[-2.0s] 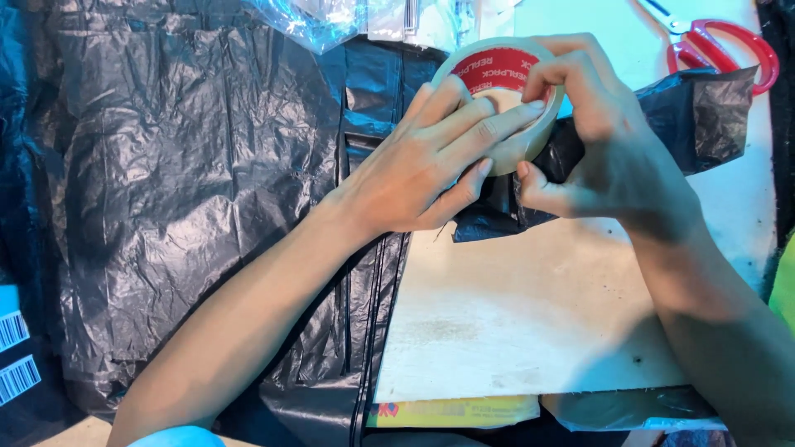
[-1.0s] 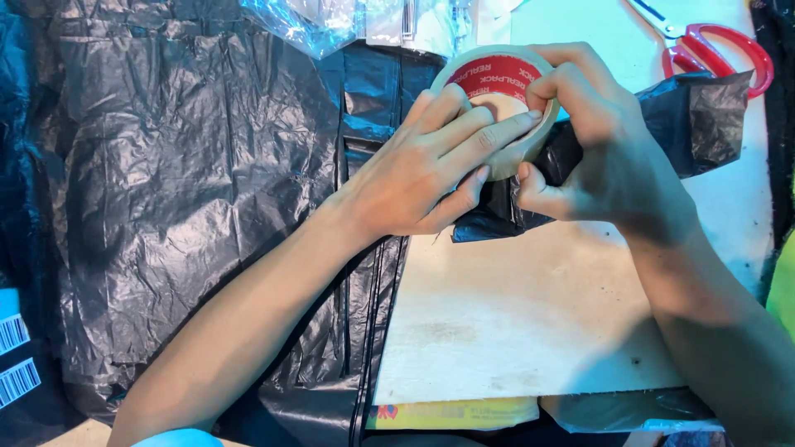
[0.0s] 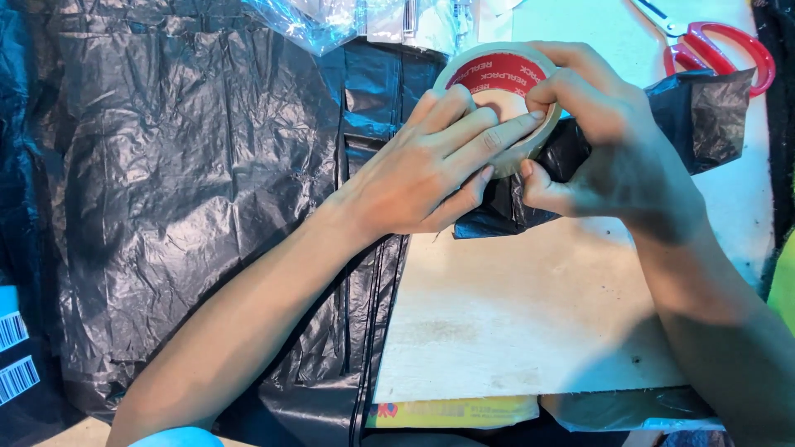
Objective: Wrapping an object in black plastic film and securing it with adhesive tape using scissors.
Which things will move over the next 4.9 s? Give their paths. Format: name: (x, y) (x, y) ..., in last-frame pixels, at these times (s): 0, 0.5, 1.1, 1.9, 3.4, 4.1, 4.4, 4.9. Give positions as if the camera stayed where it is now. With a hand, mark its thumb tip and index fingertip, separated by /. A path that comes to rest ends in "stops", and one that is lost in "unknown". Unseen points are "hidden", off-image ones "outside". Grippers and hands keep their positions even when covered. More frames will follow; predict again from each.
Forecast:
clear tape roll with red core: (497, 107) (497, 108) (499, 103) (461, 67) (463, 74) stops
left hand: (489, 168)/(531, 119) (491, 169)/(528, 124) (497, 170)/(526, 135) (500, 129)/(508, 89) (484, 119)/(507, 92) (490, 121)/(510, 89) (486, 119)/(507, 85) (487, 121)/(509, 94)
right hand: (513, 169)/(530, 111) (520, 163)/(522, 107) (533, 158)/(535, 120) (530, 99)/(539, 86) (522, 97)/(532, 93) (547, 66)/(556, 73) (543, 101)/(545, 72) (530, 94)/(545, 91)

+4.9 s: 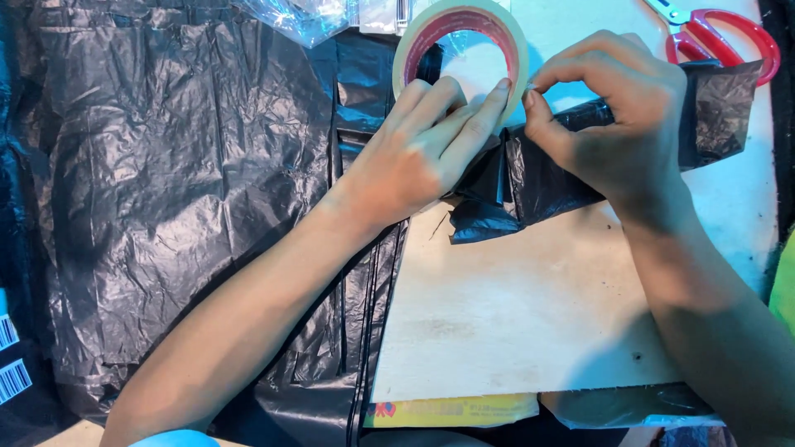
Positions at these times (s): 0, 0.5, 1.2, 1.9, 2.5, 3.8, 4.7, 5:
clear tape roll with red core: (461, 67) (462, 68) (455, 63) (458, 67) (448, 82) stops
left hand: (482, 115)/(504, 86) (477, 111)/(503, 86) (499, 123)/(499, 78) (493, 131)/(497, 93) (470, 136)/(468, 106) (464, 140)/(461, 116) (490, 136)/(463, 120) (478, 133)/(437, 136)
right hand: (525, 86)/(541, 83) (537, 75)/(546, 82) (519, 90)/(534, 73) (537, 76)/(541, 70) (543, 77)/(547, 73) (519, 92)/(536, 85) (553, 85)/(569, 85) (562, 75)/(568, 66)

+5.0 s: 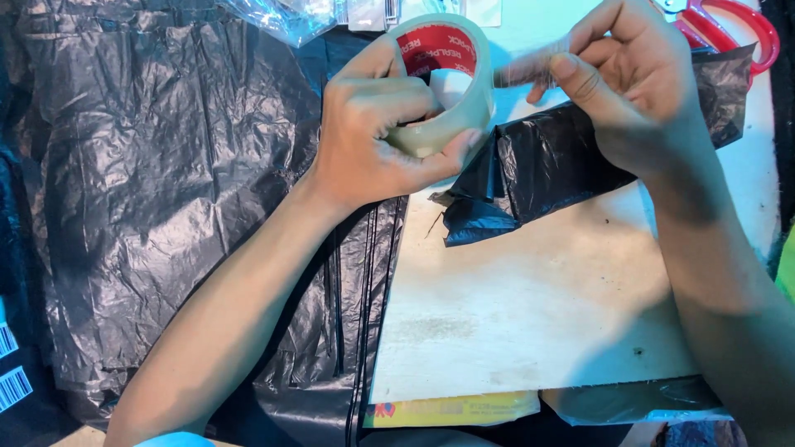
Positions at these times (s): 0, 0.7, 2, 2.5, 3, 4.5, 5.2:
clear tape roll with red core: (436, 83) (437, 86) (455, 107) (438, 89) (426, 94) (489, 125) (494, 134)
red-handled scissors: (701, 19) (701, 19) hidden hidden hidden (574, 125) (561, 134)
strip of clear tape: hidden hidden hidden hidden hidden (498, 78) (510, 94)
left hand: (469, 130)/(428, 133) (469, 135)/(442, 119) (482, 185)/(508, 116) (437, 109)/(444, 28) (440, 88)/(446, 23) (506, 168)/(521, 100) (513, 178)/(534, 113)
right hand: (555, 68)/(561, 59) (568, 56)/(564, 58) unknown

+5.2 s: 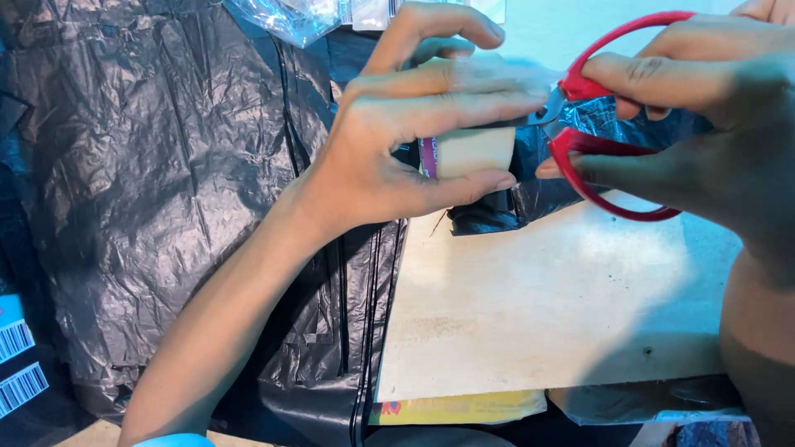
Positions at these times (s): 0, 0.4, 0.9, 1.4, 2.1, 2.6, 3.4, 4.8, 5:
clear tape roll with red core: (467, 132) (471, 135) (459, 111) (454, 105) (544, 41) (582, 14) (569, 9) stops
red-handled scissors: (571, 115) (564, 122) (611, 102) (687, 27) (685, 19) (682, 7) stops
black plastic-wrapped package: (601, 134) (601, 134) (601, 134) (601, 134) (601, 134) (601, 134) (525, 219) (511, 209) (512, 209)
strip of clear tape: (499, 78) (514, 89) (480, 42) (470, 49) (520, 102) (545, 112) (504, 64) hidden hidden
left hand: (510, 172)/(528, 98) (513, 178)/(538, 108) (510, 165)/(511, 70) (496, 126)/(493, 74) (528, 236)/(538, 96) (497, 273)/(557, 117) (479, 133)/(508, 72) (468, 95)/outside (477, 103)/outside
right hand: (574, 187)/(603, 61) (559, 194)/(578, 75) (624, 142)/(611, 75) (686, 2)/(732, 0) unknown

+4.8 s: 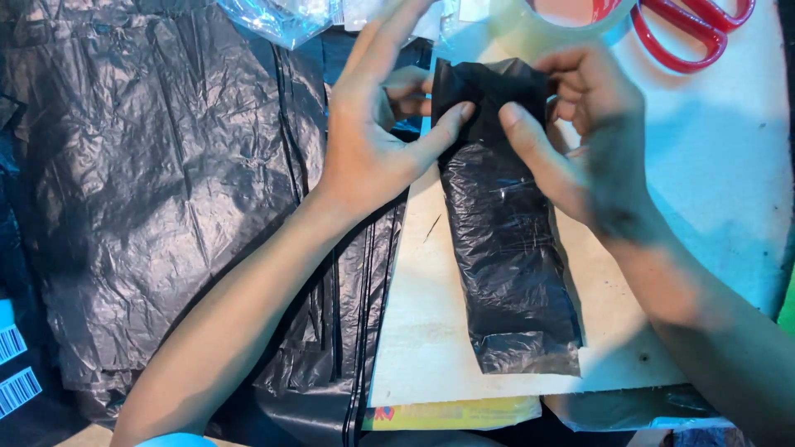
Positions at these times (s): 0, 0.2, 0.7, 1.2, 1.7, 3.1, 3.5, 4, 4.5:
black plastic-wrapped package: (507, 221) (508, 220) (504, 219) (501, 219) (498, 220) (500, 222) (502, 224) (499, 228) (488, 227)
strip of clear tape: hidden hidden hidden hidden hidden hidden (487, 65) (471, 51) hidden
left hand: (465, 101)/(431, 2) (474, 109)/outside (477, 112)/(440, 1) (422, 117)/(447, 4) (472, 110)/(426, 5) (450, 93)/(429, 7) (476, 120)/(498, 63) (477, 120)/(485, 49) (445, 89)/(437, 16)
right hand: (506, 108)/(523, 75) (496, 117)/(500, 77) (501, 122)/(513, 106) (486, 128)/(547, 35) (480, 136)/(539, 58) (498, 109)/(522, 84) (510, 96)/(533, 71) (506, 112)/(491, 96) (497, 128)/(469, 126)

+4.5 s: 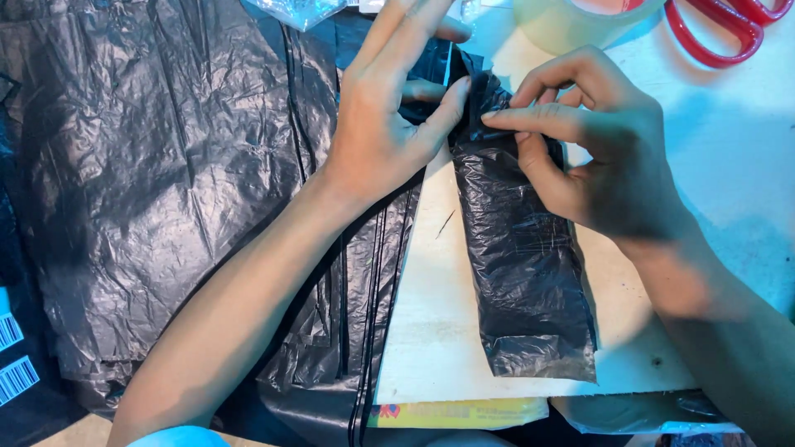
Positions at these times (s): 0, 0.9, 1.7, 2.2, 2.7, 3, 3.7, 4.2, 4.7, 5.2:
black plastic-wrapped package: (522, 226) (527, 239) (521, 235) (514, 213) (505, 199) (506, 187) (503, 224) (503, 231) (503, 235) (503, 238)
left hand: (463, 74)/outside (509, 128)/(470, 9) (519, 144)/(502, 18) (491, 135)/outside (486, 106)/outside (483, 99)/outside (495, 120)/outside (493, 118)/outside (489, 123)/outside (492, 119)/(493, 2)
right hand: (517, 117)/(488, 115) (528, 153)/(522, 135) (538, 120)/(533, 95) (556, 128)/(525, 122) (526, 150)/(529, 121) (596, 119)/(603, 18) (516, 123)/(531, 76) (503, 142)/(520, 87) (509, 123)/(521, 97) (517, 107)/(505, 86)

